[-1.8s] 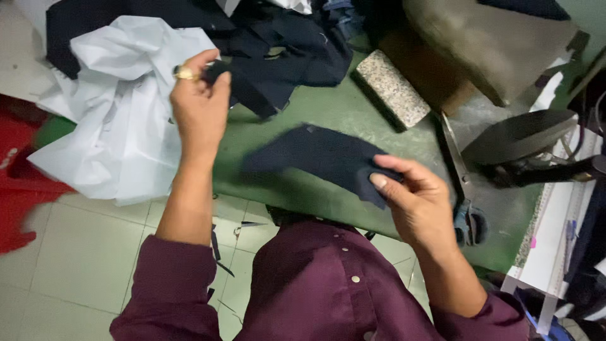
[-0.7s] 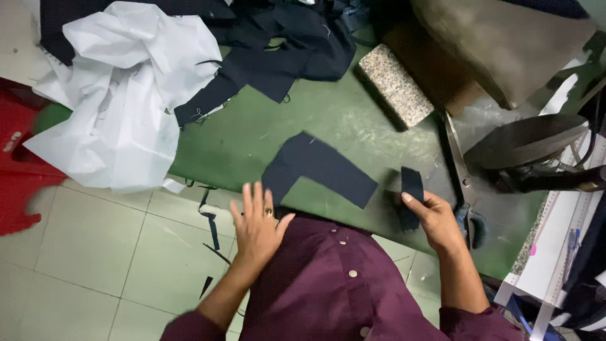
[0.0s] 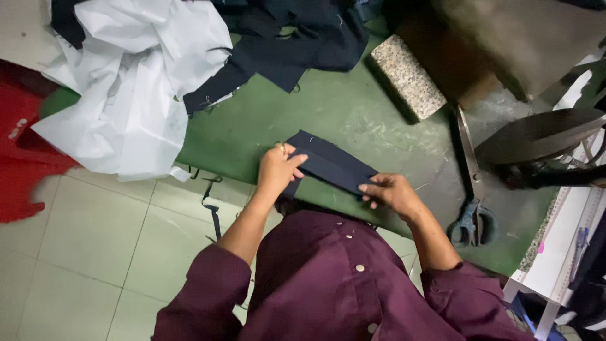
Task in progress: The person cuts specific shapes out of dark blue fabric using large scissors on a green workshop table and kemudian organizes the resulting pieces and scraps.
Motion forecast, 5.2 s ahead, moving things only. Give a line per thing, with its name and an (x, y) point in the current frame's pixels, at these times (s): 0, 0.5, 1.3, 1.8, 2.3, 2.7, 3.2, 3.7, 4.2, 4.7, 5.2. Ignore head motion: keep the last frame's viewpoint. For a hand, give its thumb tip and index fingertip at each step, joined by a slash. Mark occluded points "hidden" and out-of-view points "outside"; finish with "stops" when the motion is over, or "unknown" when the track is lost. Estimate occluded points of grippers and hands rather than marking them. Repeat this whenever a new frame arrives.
large blue-handled scissors: (472, 180) (472, 180) (472, 180) (475, 180) (477, 187) (474, 236) (442, 209) (437, 208) (422, 202) (398, 190) (380, 180)
left hand: (307, 156)/(300, 154) (301, 151)/(293, 149) (300, 152)/(296, 152) (282, 169)/(279, 174) (359, 209)/(358, 203) (361, 186)/(318, 168) (368, 190)/(317, 169) stops
right hand: (361, 188)/(364, 190) (369, 184)/(372, 191) (372, 184)/(376, 191) (462, 235)/(475, 218) (484, 237)/(487, 218) (513, 268)/(522, 278) (487, 235)/(451, 215) (493, 242)/(476, 231) (465, 232)/(457, 224) (442, 219)/(439, 211) (421, 211)/(414, 194)

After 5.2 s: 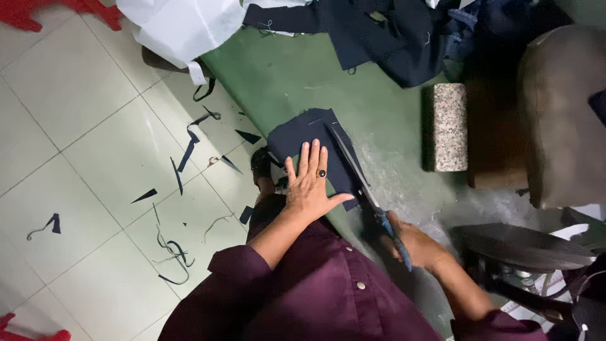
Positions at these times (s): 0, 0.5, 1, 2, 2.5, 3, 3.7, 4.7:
large blue-handled scissors: (368, 195) (360, 178) (361, 177) (388, 257) (387, 253) (382, 239) (361, 209) (338, 181)
L-shaped dark blue fabric piece: (305, 131) (305, 131) (305, 131) (296, 136) (296, 137) (297, 137) (298, 139) (299, 142)
left hand: (351, 197)/(324, 148) (350, 197)/(324, 148) (350, 197)/(324, 148) (349, 201)/(349, 205) (347, 203)/(346, 207) (349, 203)/(348, 207) (348, 207)/(346, 204) (333, 203)/(334, 202)
right hand: (384, 245)/(387, 228) (373, 221)/(375, 212) (371, 222)/(372, 217) (412, 309)/(405, 300) (415, 302)/(399, 283) (405, 282)/(393, 275) (380, 256)/(375, 250) (354, 226)/(353, 222)

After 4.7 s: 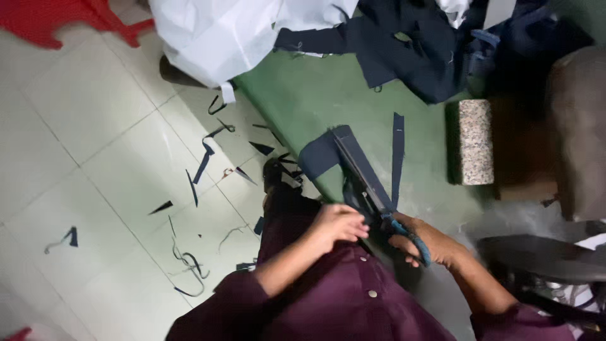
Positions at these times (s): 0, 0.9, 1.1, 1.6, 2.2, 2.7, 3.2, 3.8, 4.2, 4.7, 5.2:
large blue-handled scissors: (372, 197) (295, 107) (293, 99) (293, 102) (294, 105) (346, 210) (382, 227) (411, 249) (486, 253) (489, 236) (489, 236)
dark blue rectangular template strip: (365, 169) (361, 163) (361, 164) (363, 166) (365, 167) (365, 167) (365, 167) (365, 167) (361, 170) (362, 157) (372, 205)
L-shaped dark blue fabric piece: (322, 156) (273, 41) stops
left hand: (362, 217)/(361, 215) (323, 126)/(335, 120) (328, 122)/(329, 121) (330, 116)/(332, 121) (327, 118)/(331, 122) (352, 181)/(373, 176) (370, 212)/(395, 193) (365, 212)/(394, 192) (372, 197)/(380, 187) (359, 168)/(370, 150) (370, 202)/(377, 199)
right hand: (389, 241)/(386, 236) (250, 191)/(257, 180) (246, 164)/(258, 161) (247, 173)/(249, 176) (249, 181)/(253, 182) (282, 273)/(280, 263) (308, 266)/(307, 272) (338, 290)/(342, 286) (420, 302)/(452, 293) (428, 275)/(448, 268) (378, 210)/(400, 197)

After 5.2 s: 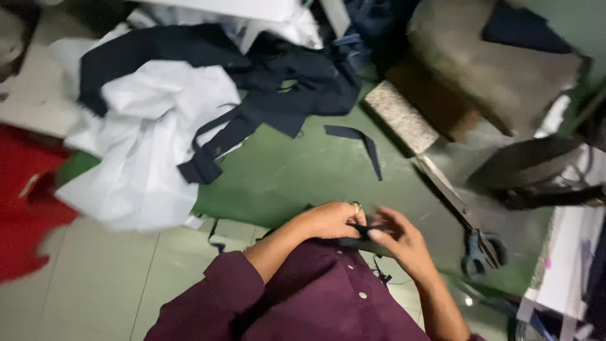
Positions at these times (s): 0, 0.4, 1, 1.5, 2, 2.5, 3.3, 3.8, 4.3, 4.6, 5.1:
dark blue rectangular template strip: (365, 232) (399, 139) (408, 122) (408, 122) (408, 122) (408, 122) (408, 122) (408, 122) (408, 122) (408, 122) (407, 113)
large dark blue fabric remnant: (295, 102) (294, 103) (322, 137) (326, 157) (324, 158) (324, 162) (325, 160) (323, 160) (326, 145) (328, 144) (323, 150)
left hand: (360, 236)/(364, 226) (292, 139)/(288, 126) (332, 202)/(331, 207) (295, 227)/(295, 225) (299, 210)/(293, 189) (292, 196)/(293, 184) (292, 192)/(292, 180) (292, 173)/(279, 159) (311, 126)/(305, 122) (315, 161)/(312, 161) (308, 194)/(306, 184)
right hand: (371, 236)/(380, 209) (407, 130)/(413, 129) (351, 215)/(353, 186) (345, 231)/(339, 225) (337, 218)/(346, 217) (343, 219)/(347, 224) (342, 215)/(348, 221) (353, 200)/(362, 196) (305, 205)/(315, 175) (380, 158)/(386, 151) (412, 136)/(428, 135)

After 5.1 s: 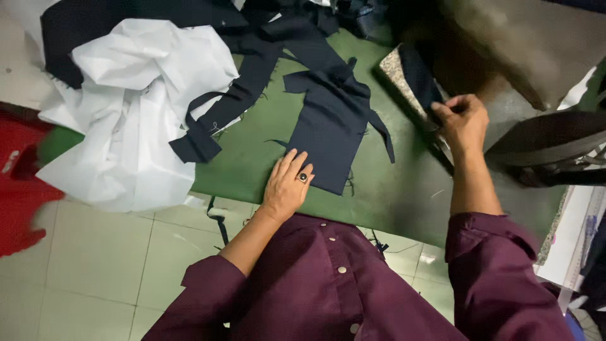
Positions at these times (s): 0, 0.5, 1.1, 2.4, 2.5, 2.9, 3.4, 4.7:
large blue-handled scissors: (445, 156) (445, 156) (445, 156) (445, 156) (445, 156) (445, 156) (469, 193) (463, 212)
dark blue rectangular template strip: (422, 83) (432, 86) (337, 197) (315, 177) (314, 177) (314, 179) (325, 188) (325, 188)
left hand: (314, 175)/(311, 164) (311, 174)/(309, 158) (315, 202)/(314, 186) (287, 163)/(280, 164) (286, 162)/(279, 164) (286, 164)/(279, 165) (331, 188)/(294, 172) (336, 192)/(297, 176)
right hand: (426, 110)/(444, 109) (449, 95)/(454, 95) (367, 197)/(369, 190) (349, 179)/(356, 183) (346, 180)/(355, 183) (347, 182)/(358, 184) (473, 242)/(488, 216) (503, 238)/(510, 238)

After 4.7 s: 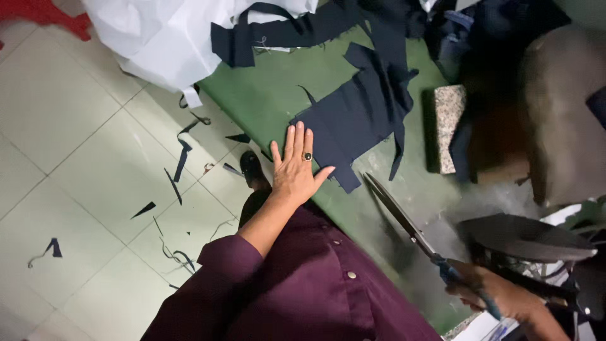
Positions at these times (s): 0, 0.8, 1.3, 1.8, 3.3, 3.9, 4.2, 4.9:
large blue-handled scissors: (426, 248) (388, 215) (374, 196) (360, 181) (381, 243) (381, 233) (373, 218) (358, 196)
left hand: (333, 166)/(308, 130) (332, 168)/(307, 130) (333, 167)/(308, 131) (332, 168)/(308, 130) (318, 167)/(317, 165) (328, 169)/(330, 173) stops
right hand: (445, 289)/(450, 291) (407, 254)/(399, 236) (396, 243)/(386, 230) (381, 227)/(369, 213) (403, 280)/(385, 261) (409, 273)/(399, 270) (399, 261)/(380, 246) (387, 241)/(375, 234)

